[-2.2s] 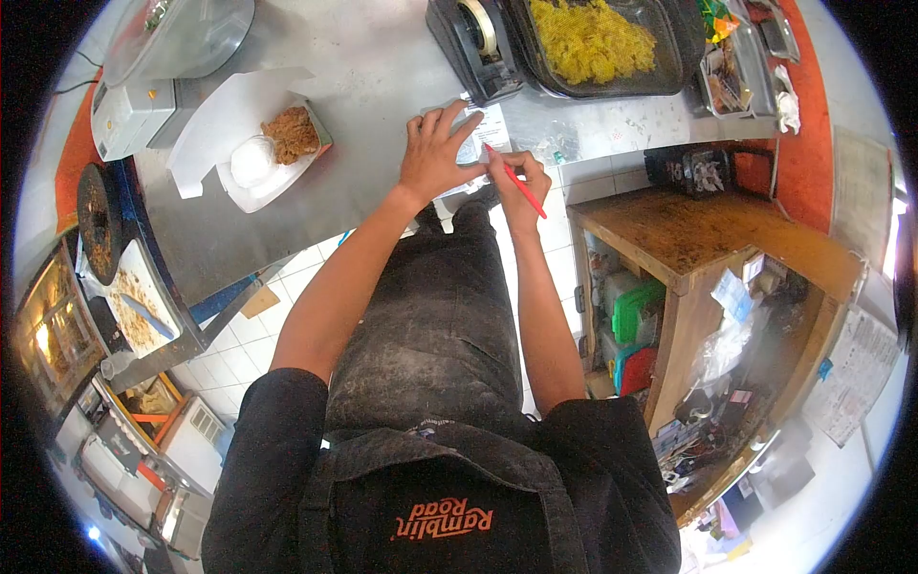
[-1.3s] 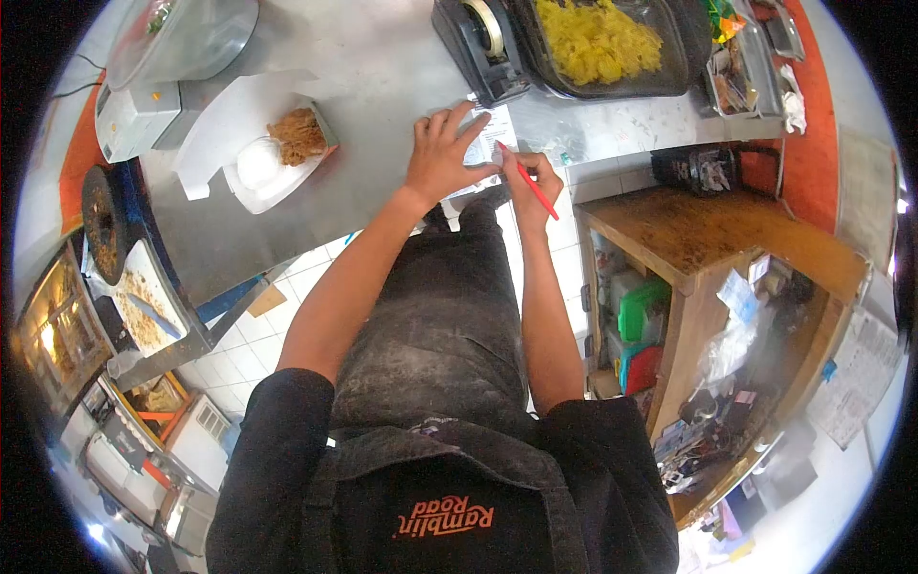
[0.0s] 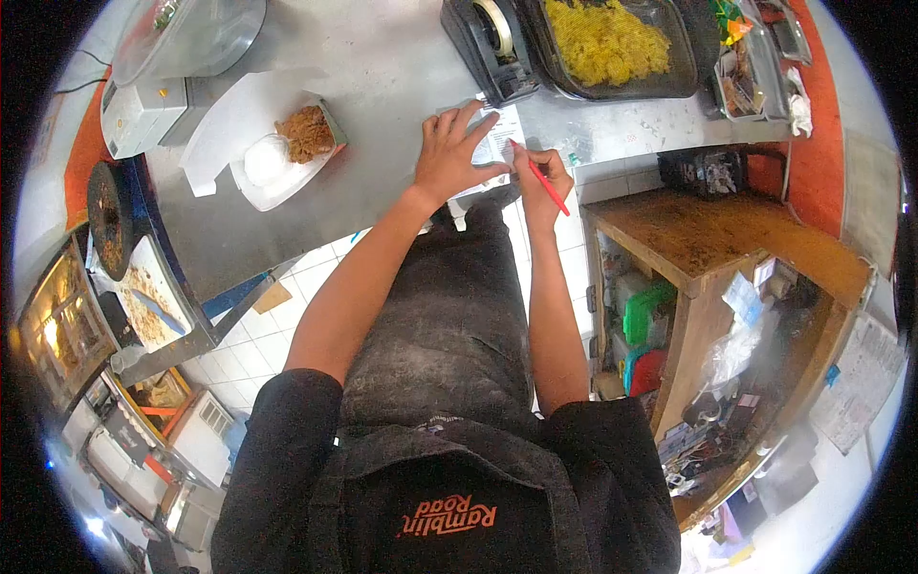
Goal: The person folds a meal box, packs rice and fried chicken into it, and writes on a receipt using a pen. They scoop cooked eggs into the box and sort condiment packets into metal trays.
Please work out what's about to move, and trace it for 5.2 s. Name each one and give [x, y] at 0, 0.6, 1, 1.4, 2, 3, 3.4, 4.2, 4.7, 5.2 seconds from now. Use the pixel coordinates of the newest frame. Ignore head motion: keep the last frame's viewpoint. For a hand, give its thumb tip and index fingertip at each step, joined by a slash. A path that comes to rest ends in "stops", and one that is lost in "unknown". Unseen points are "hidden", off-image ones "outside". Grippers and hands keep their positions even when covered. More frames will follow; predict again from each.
white paper receipt: [503, 138] [503, 138] [503, 138] [557, 144] [497, 128] stops
red pen: [541, 178] [559, 149] [541, 118] stops
left hand: [503, 170]/[496, 119] [507, 173]/[493, 115] [502, 170]/[490, 133] [586, 159]/[591, 133] unknown
right hand: [519, 151]/[526, 163] [555, 135]/[556, 115] [656, 134]/[644, 128] [648, 92]/[627, 94] outside outside outside outside outside outside

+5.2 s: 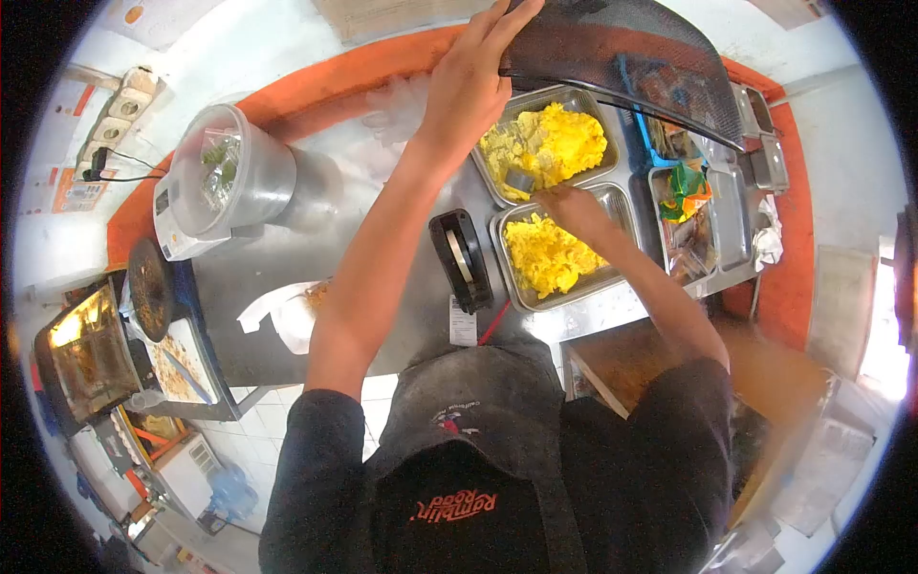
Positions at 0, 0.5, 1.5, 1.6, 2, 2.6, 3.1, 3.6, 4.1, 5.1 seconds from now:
black mesh food cover: [620, 65] [618, 72] [622, 73] [622, 74] [624, 73] [624, 74] [568, 145] [572, 148] [560, 148] [578, 154]
small metal scoop: [524, 182] [503, 192] [488, 207] [485, 210] [479, 215] [488, 210] [566, 253] [596, 276] [608, 276] [622, 327]
left hand: [501, 62]/outside [495, 65]/outside [505, 67]/outside [505, 66]/outside [507, 67]/outside [504, 78]/[540, 3] [475, 181]/[464, 132] [486, 192]/[457, 154] [485, 167]/[450, 144] [529, 312]/[511, 327]
right hand: [549, 209]/[542, 198] [512, 210]/[517, 211] [493, 232]/[499, 233] [489, 233]/[496, 234] [491, 225]/[494, 227] [513, 211]/[510, 221] [583, 256]/[583, 269] [622, 292]/[619, 300] [634, 289]/[629, 295] [647, 341]/[643, 350]

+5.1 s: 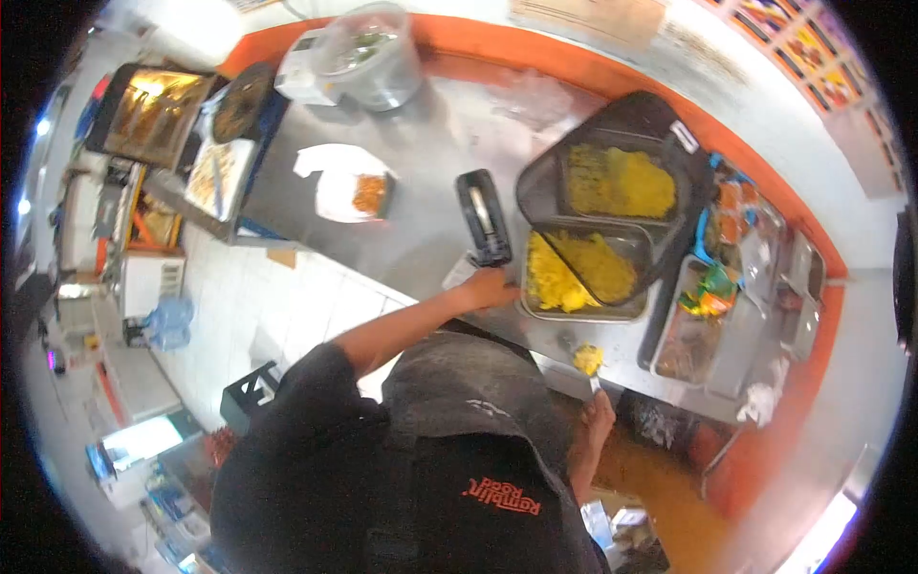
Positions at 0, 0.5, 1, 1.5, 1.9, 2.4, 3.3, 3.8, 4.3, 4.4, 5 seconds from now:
black mesh food cover: [617, 194] [617, 194] [617, 194] [617, 194] [617, 194] [617, 194] [617, 194] [617, 194] [617, 194] [617, 194] [640, 209]
small metal scoop: [590, 364] [591, 353] [596, 351] [602, 355] [607, 351] [509, 266] [346, 203] [338, 206] [328, 212] [328, 212] [595, 361]
steel tray of chunky scrambled eggs: [584, 271] [591, 268] [610, 270] [613, 262] stops
steel tray of cooked eggs: [620, 181] [620, 181] [620, 181] [635, 180] [646, 182] stops
left hand: [520, 291]/[498, 298] [532, 280]/[524, 252] [544, 262]/[543, 236] [591, 148]/[579, 156] [581, 163]/[577, 161] [319, 224]/[313, 223] [327, 212]/[321, 207] [320, 216]/[317, 209] [322, 214]/[321, 205] [324, 214]/[324, 205] [574, 270]/[576, 274]
right hand: [605, 391]/[596, 397] [605, 382]/[599, 383] [608, 380]/[604, 384] [613, 386]/[607, 390] [615, 382]/[609, 386] [536, 299]/[530, 307] [353, 234]/[353, 221] [346, 240]/[341, 225] [338, 235]/[342, 227] [336, 236]/[341, 228] [575, 386]/[575, 377]

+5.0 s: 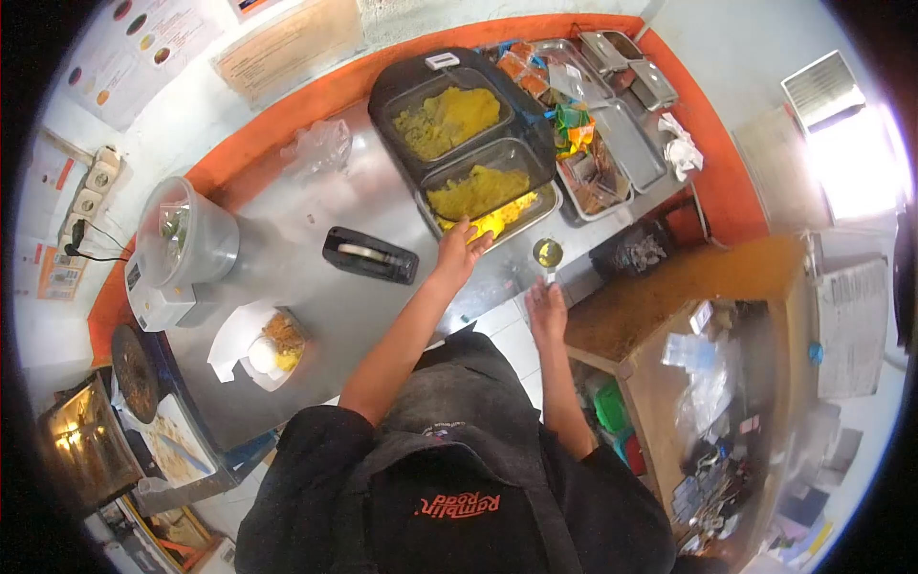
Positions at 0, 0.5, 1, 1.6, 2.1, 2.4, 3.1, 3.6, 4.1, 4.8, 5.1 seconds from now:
white paper receipt: [405, 327] [405, 327] [405, 327] [405, 327] [397, 333] [394, 341] [399, 308] [403, 319] [411, 317] stops
red pen: [428, 304] [428, 304] [428, 304] [428, 304] [428, 304] [428, 304] [428, 304] [428, 304] [439, 289] [453, 320] [450, 334]
black mesh food cover: [462, 136] [466, 127] [462, 115] [460, 197] stops
left hand: [465, 219]/[469, 221] [442, 208]/[442, 206] [445, 198]/[446, 196] [426, 265]/[435, 261] [379, 347]/[378, 349] [384, 336]/[385, 332] [393, 315]/[386, 299] [405, 325]/[386, 301] [402, 335]/[391, 308] [411, 329]/[394, 302] [412, 328]/[394, 301]
right hand: [557, 286]/[550, 281] [537, 220]/[520, 213] [518, 174]/[509, 180] [529, 288]/[526, 288] [396, 332]/[406, 329] [393, 348]/[397, 338] [398, 272]/[399, 237] [397, 292]/[396, 268] [452, 301]/[453, 292] [424, 314]/[430, 315] [421, 318]/[430, 321]

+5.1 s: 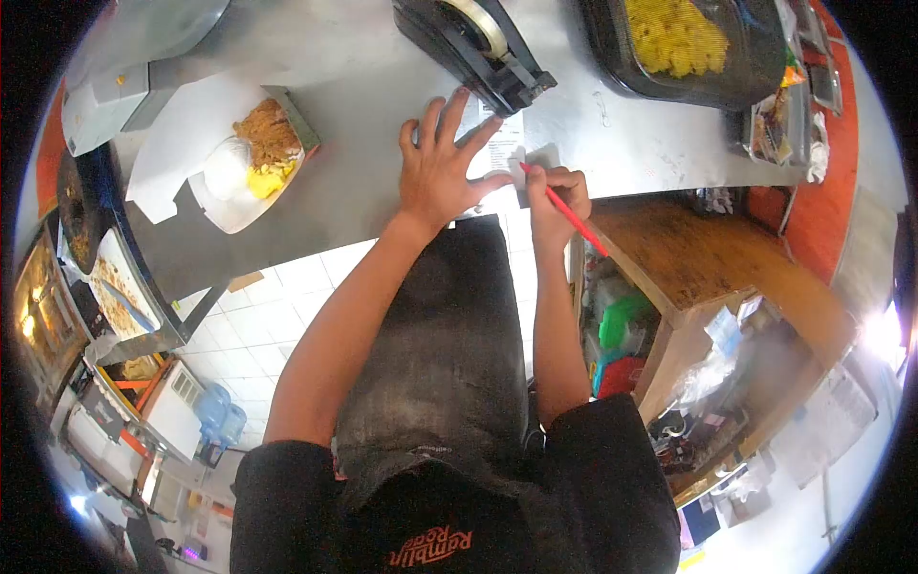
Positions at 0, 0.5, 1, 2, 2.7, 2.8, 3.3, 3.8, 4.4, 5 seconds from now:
red pen: [565, 210] [542, 206] [544, 204] [546, 199] [538, 200] [537, 199] [552, 205] [544, 209] [546, 209] [638, 162]
right hand: [533, 167]/[545, 177] [519, 171]/[526, 184] [522, 167]/[530, 183] [523, 163]/[530, 179] [507, 168]/[515, 182] [511, 165]/[519, 181] [527, 167]/[532, 184] [511, 175]/[521, 188] [512, 175]/[522, 189] [619, 152]/[611, 168]

